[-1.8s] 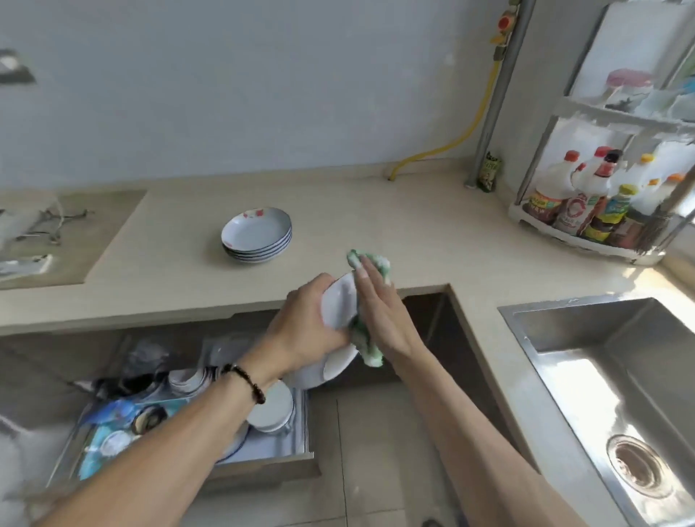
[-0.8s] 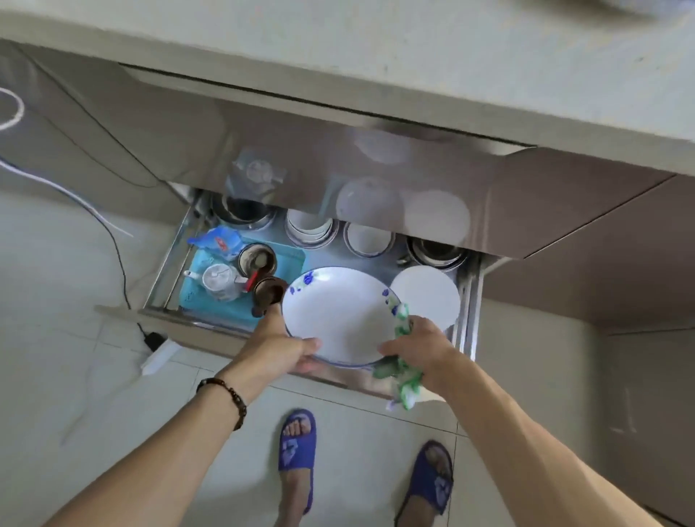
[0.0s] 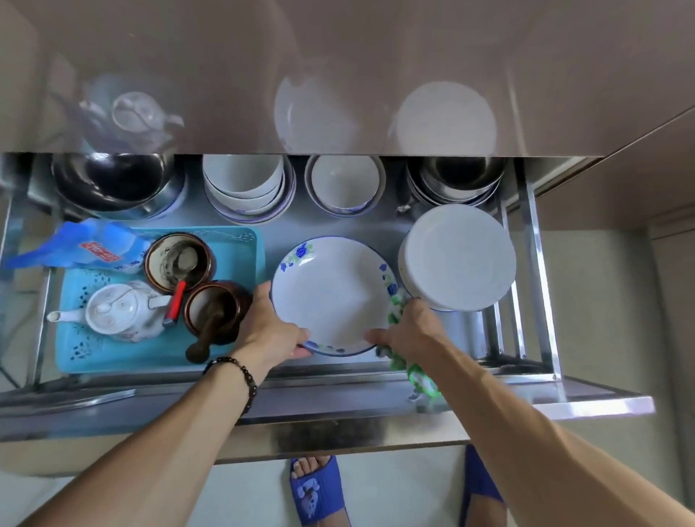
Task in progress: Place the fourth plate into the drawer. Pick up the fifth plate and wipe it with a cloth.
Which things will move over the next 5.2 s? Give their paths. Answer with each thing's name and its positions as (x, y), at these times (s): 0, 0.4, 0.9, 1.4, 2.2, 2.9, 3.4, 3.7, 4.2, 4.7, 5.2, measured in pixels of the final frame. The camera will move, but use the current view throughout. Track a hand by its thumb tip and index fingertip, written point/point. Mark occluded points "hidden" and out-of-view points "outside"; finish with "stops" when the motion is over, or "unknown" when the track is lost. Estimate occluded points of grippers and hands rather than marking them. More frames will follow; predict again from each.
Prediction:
green and white striped cloth: (406, 350) (400, 347) (412, 344) (692, 289) hidden hidden hidden hidden hidden hidden hidden
left hand: (309, 336)/(285, 285) (316, 336)/(291, 295) (320, 322)/(293, 295) (552, 255)/(590, 247) unknown
right hand: (355, 337)/(387, 324) (370, 331)/(396, 319) (403, 333)/(399, 328) outside/(663, 259) unknown

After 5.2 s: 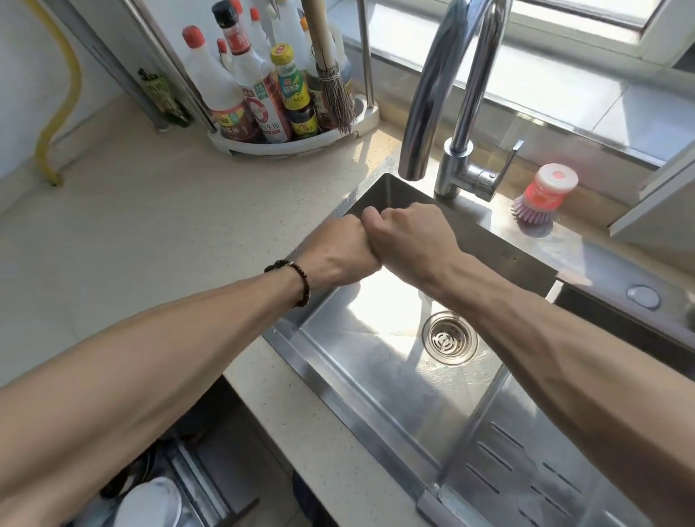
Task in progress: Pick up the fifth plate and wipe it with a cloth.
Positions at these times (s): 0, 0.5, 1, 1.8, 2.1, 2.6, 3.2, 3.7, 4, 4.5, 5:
green and white striped cloth: (364, 229) (360, 224) (348, 240) (236, 247) (116, 331) outside outside outside outside outside (215, 358)
white plate with red flowers: outside outside outside outside outside outside outside outside outside outside (222, 266)
left hand: (364, 251)/(361, 256) (349, 229)/(344, 237) (355, 267)/(342, 232) (171, 261)/(165, 237) (97, 267)/(95, 289) outside outside outside outside outside (64, 275)/(76, 262)
right hand: (401, 242)/(390, 236) (376, 227)/(374, 222) (360, 262)/(345, 227) (251, 237)/(219, 202) (79, 242)/(37, 217) outside outside outside outside outside (213, 303)/(207, 316)

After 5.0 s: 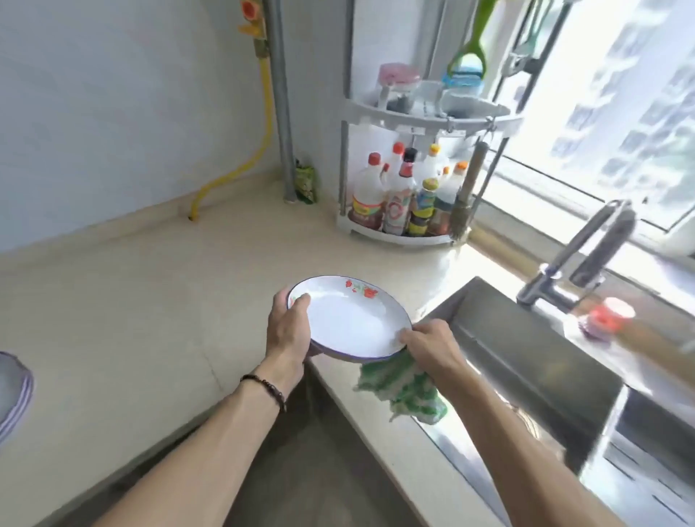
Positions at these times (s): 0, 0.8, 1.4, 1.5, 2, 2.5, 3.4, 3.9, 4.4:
green and white striped cloth: (404, 386) (543, 439) (454, 343) (453, 346) (449, 317) (469, 300) (485, 318) (475, 325) (470, 330)
white plate with red flowers: (349, 317) (440, 344) (415, 344) (415, 347) (422, 345) (420, 323) (419, 304) (404, 292) (398, 295)
left hand: (304, 294)/(300, 286) (462, 304)/(471, 290) (416, 304)/(424, 294) (419, 302)/(430, 293) (434, 290)/(450, 284) (456, 271)/(461, 259) (460, 250)/(462, 240) (438, 247)/(430, 233) (427, 249)/(421, 236)
right hand: (404, 341)/(408, 349) (534, 375)/(536, 398) (472, 356)/(458, 349) (470, 335)/(464, 317) (436, 324)/(438, 290) (436, 311)/(443, 274) (455, 397)/(457, 304) (440, 398)/(446, 316) (443, 392)/(449, 317)

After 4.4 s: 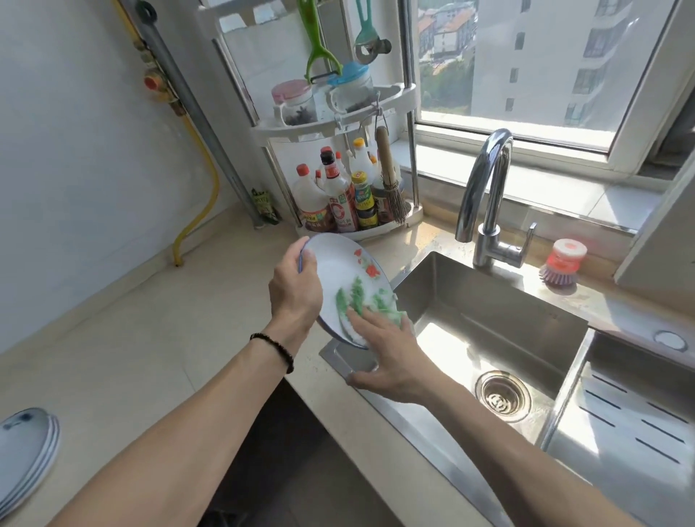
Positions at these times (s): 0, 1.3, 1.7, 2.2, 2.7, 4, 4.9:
green and white striped cloth: (366, 308) (370, 305) (355, 298) (354, 294) (366, 306) (354, 295) (350, 292)
white plate with red flowers: (346, 289) (346, 286) (343, 283) (341, 282) (339, 289) (329, 273) (339, 272)
left hand: (301, 246)/(305, 234) (301, 260)/(309, 247) (294, 260)/(300, 249) (327, 277)/(290, 257) (291, 264)/(286, 244) (274, 249)/(273, 232) (309, 273)/(278, 254)
right hand: (346, 370)/(345, 300) (352, 365)/(350, 292) (336, 362)/(333, 298) (345, 327)/(326, 295) (363, 351)/(344, 300) (346, 355)/(331, 289) (343, 333)/(323, 306)

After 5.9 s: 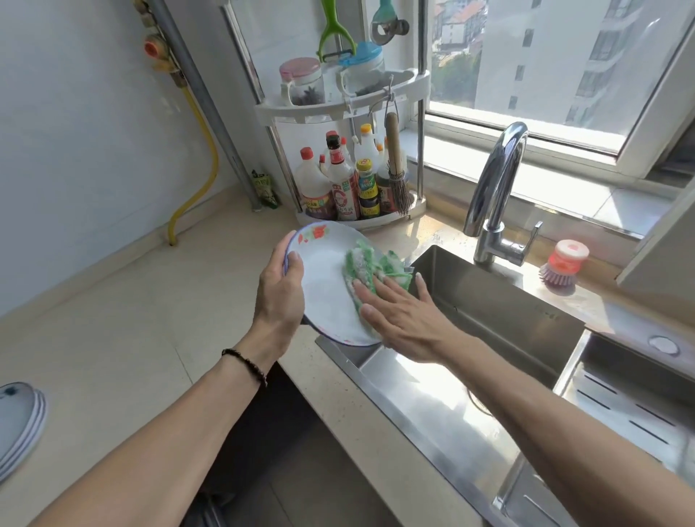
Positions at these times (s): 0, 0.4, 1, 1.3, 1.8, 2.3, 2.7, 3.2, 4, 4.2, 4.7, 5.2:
green and white striped cloth: (376, 276) (379, 282) (388, 285) (379, 308) (412, 271) (391, 266) (381, 276) (392, 283) (425, 313) (409, 294) (426, 323) (408, 304)
white plate with red flowers: (339, 284) (344, 292) (350, 301) (358, 293) (380, 297) (368, 329) (360, 325) (363, 318) (387, 321) (379, 317) (376, 312) (370, 314)
left hand: (292, 250)/(296, 228) (291, 254)/(300, 238) (296, 259)/(310, 251) (313, 258)/(323, 262) (363, 320)/(362, 297) (393, 312)/(381, 289) (383, 314)/(367, 289) (390, 316)/(375, 281) (413, 324)/(403, 284) (407, 318)/(396, 283) (392, 318)/(389, 272) (392, 309)/(390, 269)
right hand: (359, 303)/(354, 276) (363, 322)/(354, 287) (377, 310)/(365, 293) (379, 341)/(379, 329) (404, 288)/(398, 261) (371, 277)/(354, 252) (387, 254)/(369, 237) (396, 258)/(374, 245) (429, 250)/(402, 255) (416, 248)/(391, 245) (423, 258)/(421, 283) (408, 237)/(380, 241)

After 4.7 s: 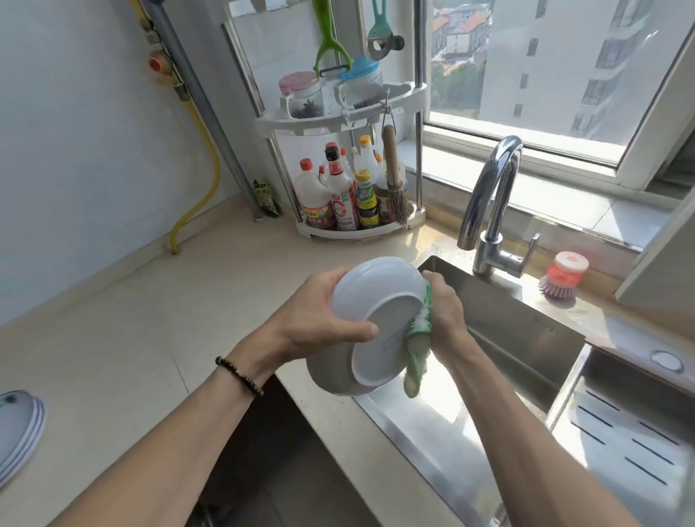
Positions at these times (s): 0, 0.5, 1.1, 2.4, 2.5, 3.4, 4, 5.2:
green and white striped cloth: (419, 337) (400, 317) (420, 325) (437, 316) (444, 314) (393, 309) (433, 317) (420, 324)
white plate with red flowers: (367, 326) (362, 328) (381, 319) (382, 305) (377, 315) (363, 310) (370, 330) (366, 341)
left hand: (380, 333)/(380, 286) (383, 323)/(381, 283) (400, 327)/(396, 278) (396, 315)/(390, 259) (389, 321)/(395, 275) (386, 307)/(372, 270) (390, 320)/(393, 283) (384, 337)/(387, 295)
right hand: (416, 271)/(414, 296) (400, 251)/(373, 254) (419, 259)/(410, 278) (430, 254)/(424, 274) (422, 240)/(416, 268) (398, 239)/(374, 236) (413, 255)/(414, 277) (389, 256)/(400, 282)

